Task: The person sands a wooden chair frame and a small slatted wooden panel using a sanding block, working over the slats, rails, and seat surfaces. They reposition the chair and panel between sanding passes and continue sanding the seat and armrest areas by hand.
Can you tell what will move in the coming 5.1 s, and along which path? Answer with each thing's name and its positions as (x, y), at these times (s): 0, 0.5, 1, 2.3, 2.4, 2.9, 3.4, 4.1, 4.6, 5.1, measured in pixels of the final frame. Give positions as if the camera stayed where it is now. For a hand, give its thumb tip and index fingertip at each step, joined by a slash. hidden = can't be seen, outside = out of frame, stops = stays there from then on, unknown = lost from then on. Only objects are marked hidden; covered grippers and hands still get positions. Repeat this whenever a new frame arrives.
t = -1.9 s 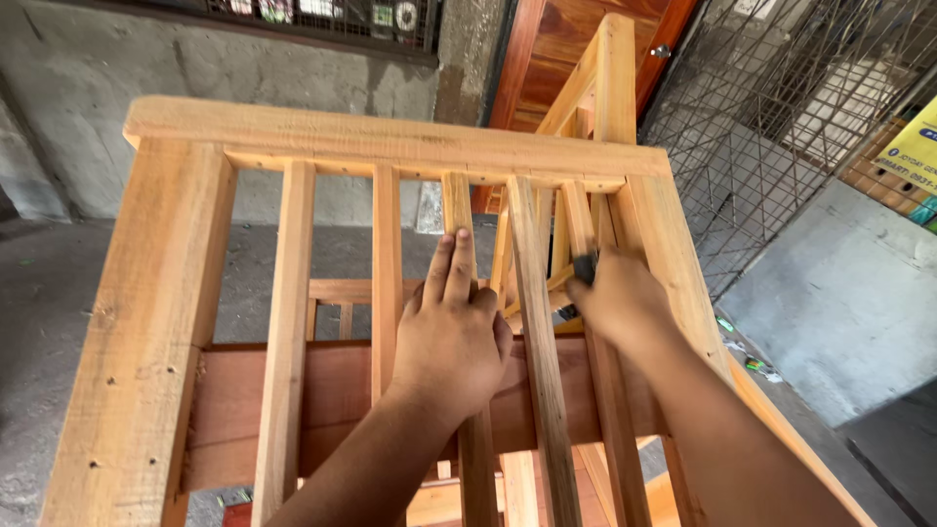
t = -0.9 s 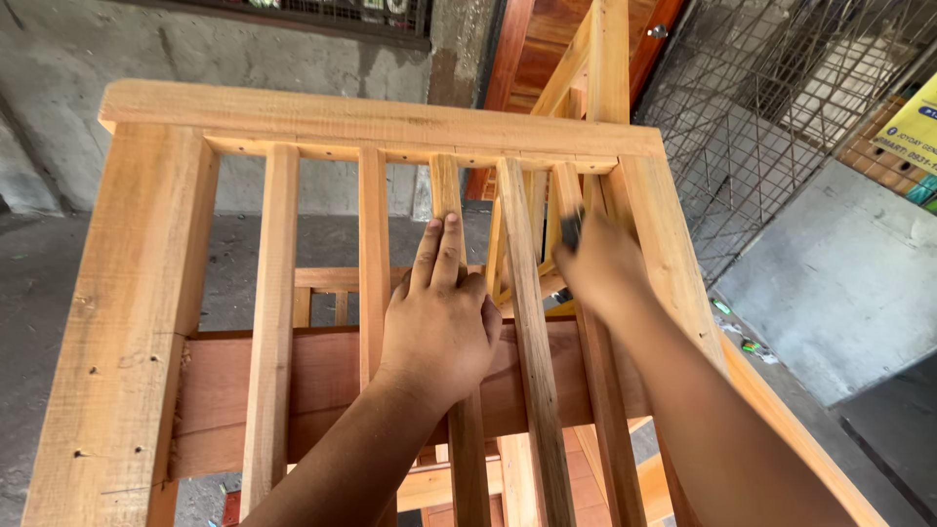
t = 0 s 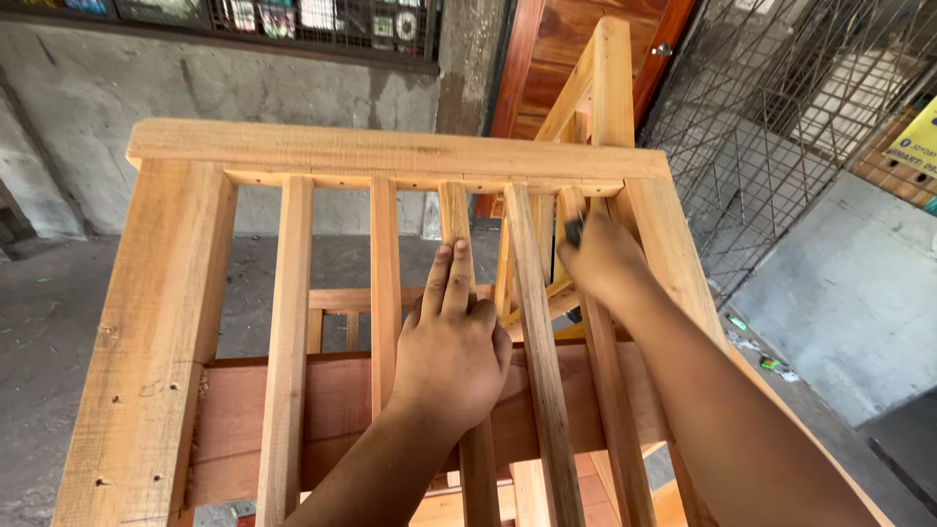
dark folded sandpaper: (574, 231) (581, 260) (588, 286) (588, 284) (587, 279) (519, 280) (249, 520) outside outside outside
left hand: (495, 326)/(477, 329) (494, 325)/(477, 328) (495, 324)/(479, 318) (497, 349)/(480, 309) (477, 338)/(468, 317) (485, 328)/(400, 230) (196, 477)/(216, 415) (261, 475)/(259, 456) outside/(266, 448) outside
right hand: (562, 245)/(584, 237) (566, 271)/(588, 259) (575, 299)/(602, 292) (613, 253)/(584, 239) (615, 255)/(595, 238) (583, 274)/(550, 241) (318, 507)/(317, 441) (348, 512)/(345, 484) (341, 518)/(350, 496) outside

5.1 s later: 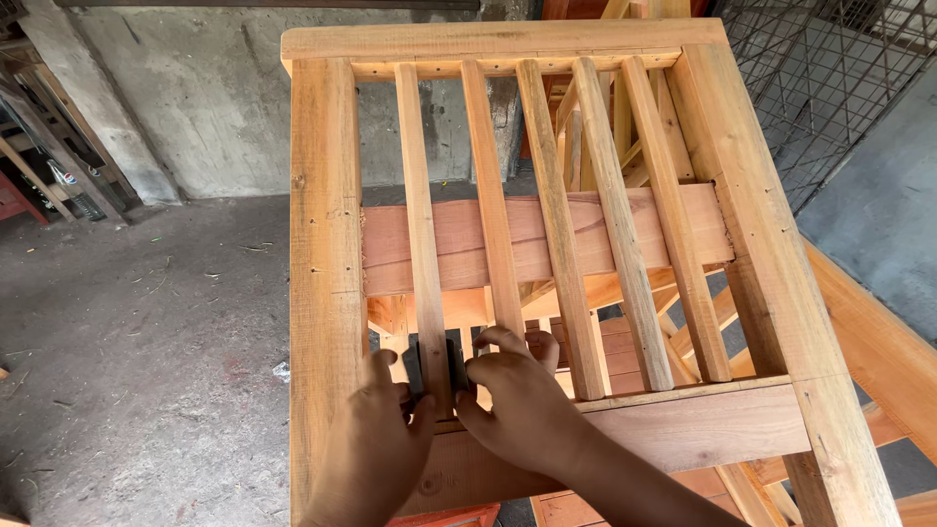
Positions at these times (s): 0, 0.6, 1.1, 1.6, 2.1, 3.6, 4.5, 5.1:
dark folded sandpaper: (433, 372) (429, 340) (435, 351) (434, 357) (432, 360) (428, 327) (432, 337) (427, 300)
left hand: (428, 395)/(397, 367) (405, 348)/(408, 354) (417, 364)/(416, 377) (416, 375)/(415, 380) (410, 387)/(408, 387) (410, 341)/(411, 345) (417, 355)/(416, 356) (415, 328)/(410, 331)
right hand: (464, 402)/(476, 397) (458, 349)/(464, 353) (459, 371)/(454, 369) (457, 383)/(451, 380) (454, 382)/(454, 383) (455, 349)/(448, 353) (459, 361)/(452, 364) (444, 325)/(446, 331)

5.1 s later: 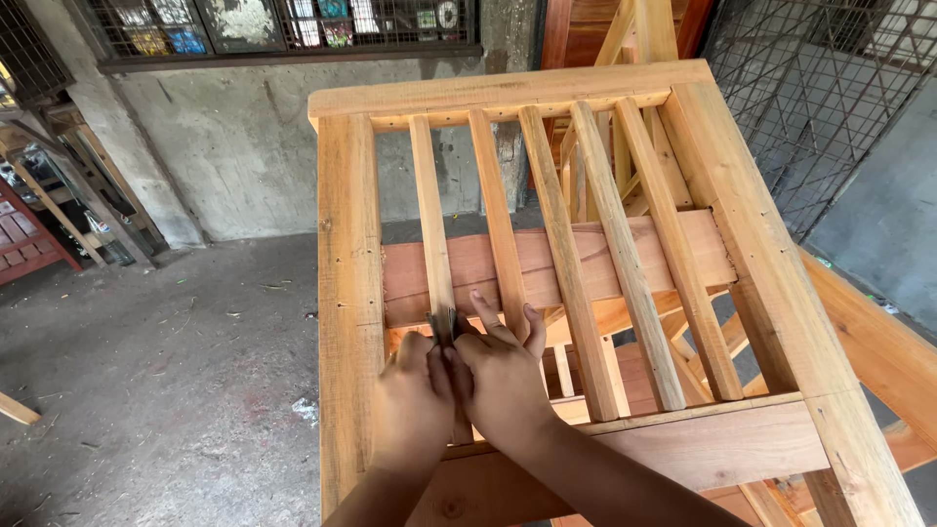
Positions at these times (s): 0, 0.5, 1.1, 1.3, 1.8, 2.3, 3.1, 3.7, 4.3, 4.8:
dark folded sandpaper: (444, 331) (443, 333) (448, 361) (451, 388) (473, 378) (506, 361) (515, 378) (506, 384) (509, 341) (511, 340)
left hand: (433, 359)/(428, 362) (435, 364)/(429, 371) (436, 388)/(433, 389) (430, 412)/(429, 414) (428, 356)/(432, 324) (469, 347)/(469, 326) (527, 403)/(496, 376) (491, 366)/(501, 396) (485, 331)/(502, 350) (491, 340)/(492, 349)
right hand: (461, 354)/(464, 360) (460, 364)/(462, 368) (464, 385)/(462, 384) (482, 412)/(484, 414) (554, 358)/(556, 343) (532, 365)/(533, 345) (548, 394)/(548, 375) (548, 390)/(539, 364) (544, 352)/(535, 336) (548, 369)/(538, 340)

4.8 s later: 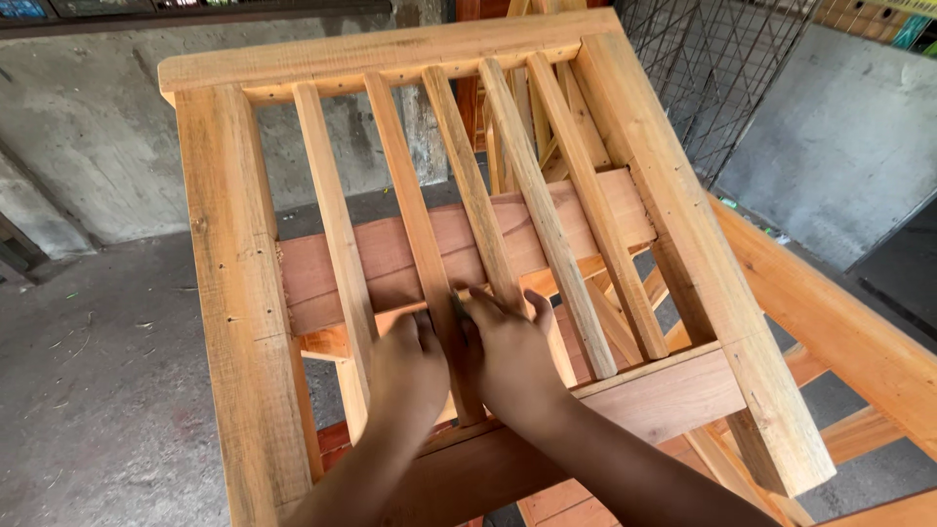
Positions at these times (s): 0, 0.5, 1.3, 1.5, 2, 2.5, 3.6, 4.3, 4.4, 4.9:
dark folded sandpaper: (444, 322) (448, 352) (443, 322) (457, 358) (463, 310) hidden (482, 313) (487, 339) (474, 294) (476, 298)
left hand: (423, 325)/(425, 334) (437, 373)/(428, 362) (433, 336)/(433, 327) (433, 377)/(436, 372) (405, 291)/(407, 291) (467, 333)/(463, 323) (466, 331)/(459, 333) (470, 348)/(463, 344) (460, 334)/(460, 332) (464, 330)/(462, 322)
right hand: (484, 347)/(472, 318) (475, 358)/(468, 318) (466, 336)/(463, 306) (483, 375)/(479, 349) (557, 321)/(548, 292) (523, 339)/(516, 327) (520, 328)/(507, 301) (512, 353)/(510, 323) (511, 325)/(504, 288) (512, 324)/(501, 308)

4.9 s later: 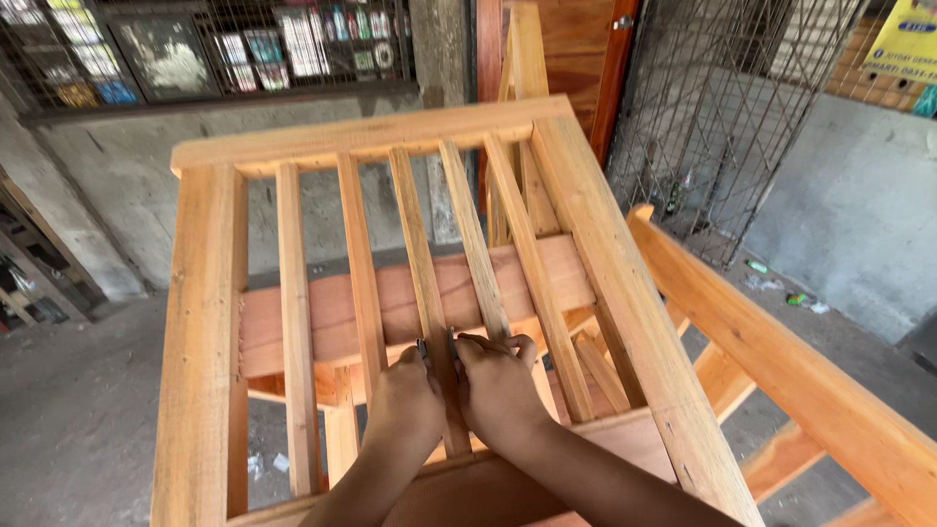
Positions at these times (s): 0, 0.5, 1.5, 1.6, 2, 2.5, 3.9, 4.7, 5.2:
dark folded sandpaper: (438, 353) (443, 386) (449, 393) (445, 367) (446, 384) (445, 368) (477, 409) (495, 440) (493, 399)
left hand: (424, 383)/(426, 376) (414, 381)/(433, 399) (434, 400)/(433, 400) (419, 361)/(435, 384) (431, 389)/(431, 388) (423, 382)/(423, 369) (429, 420)/(433, 410) (487, 391)/(488, 384) (472, 383)/(470, 368)
right hand: (469, 380)/(459, 363) (466, 406)/(463, 378) (470, 410)/(463, 388) (462, 380)/(459, 367) (461, 388)/(458, 373) (463, 379)/(458, 363) (487, 405)/(484, 386) (544, 377)/(531, 355) (528, 390)/(527, 361)

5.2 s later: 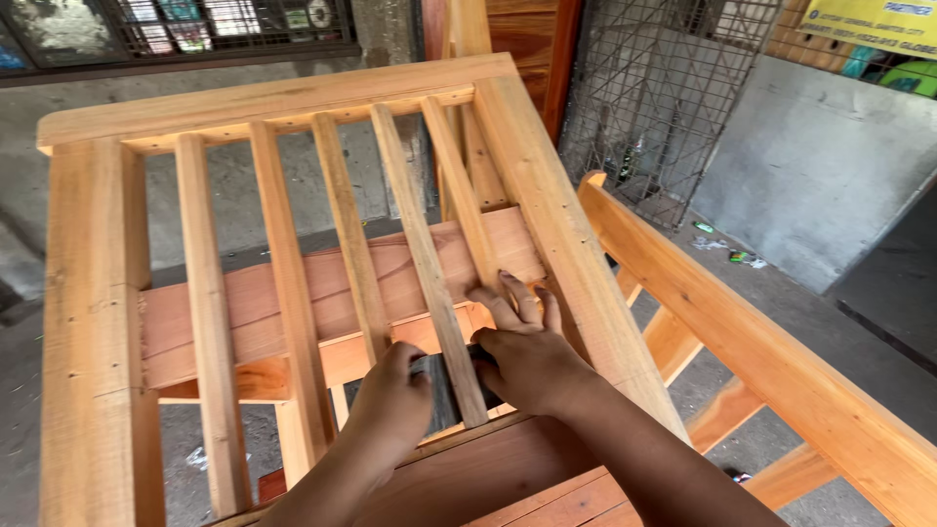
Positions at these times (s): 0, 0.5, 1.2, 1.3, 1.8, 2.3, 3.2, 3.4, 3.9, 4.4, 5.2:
dark folded sandpaper: (447, 384) (460, 382) (457, 362) (443, 324) (450, 334) (455, 343) (458, 358) (461, 369) (451, 348) (407, 339) (500, 395)
left hand: (423, 369)/(422, 353) (461, 409)/(445, 387) (448, 378)/(445, 340) (439, 354)/(443, 329) (446, 369)/(443, 345) (449, 383)/(441, 360) (449, 387)/(439, 347) (453, 403)/(438, 349) (446, 390)/(439, 339) (369, 315)/(373, 279) (502, 342)/(502, 339)
right hand: (482, 372)/(480, 342) (489, 405)/(491, 371) (470, 374)/(467, 356) (467, 355)/(462, 342) (468, 364)/(465, 340) (474, 378)/(465, 347) (469, 381)/(467, 340) (470, 386)/(465, 349) (468, 375)/(466, 339) (510, 359)/(515, 323) (541, 303)/(504, 327)

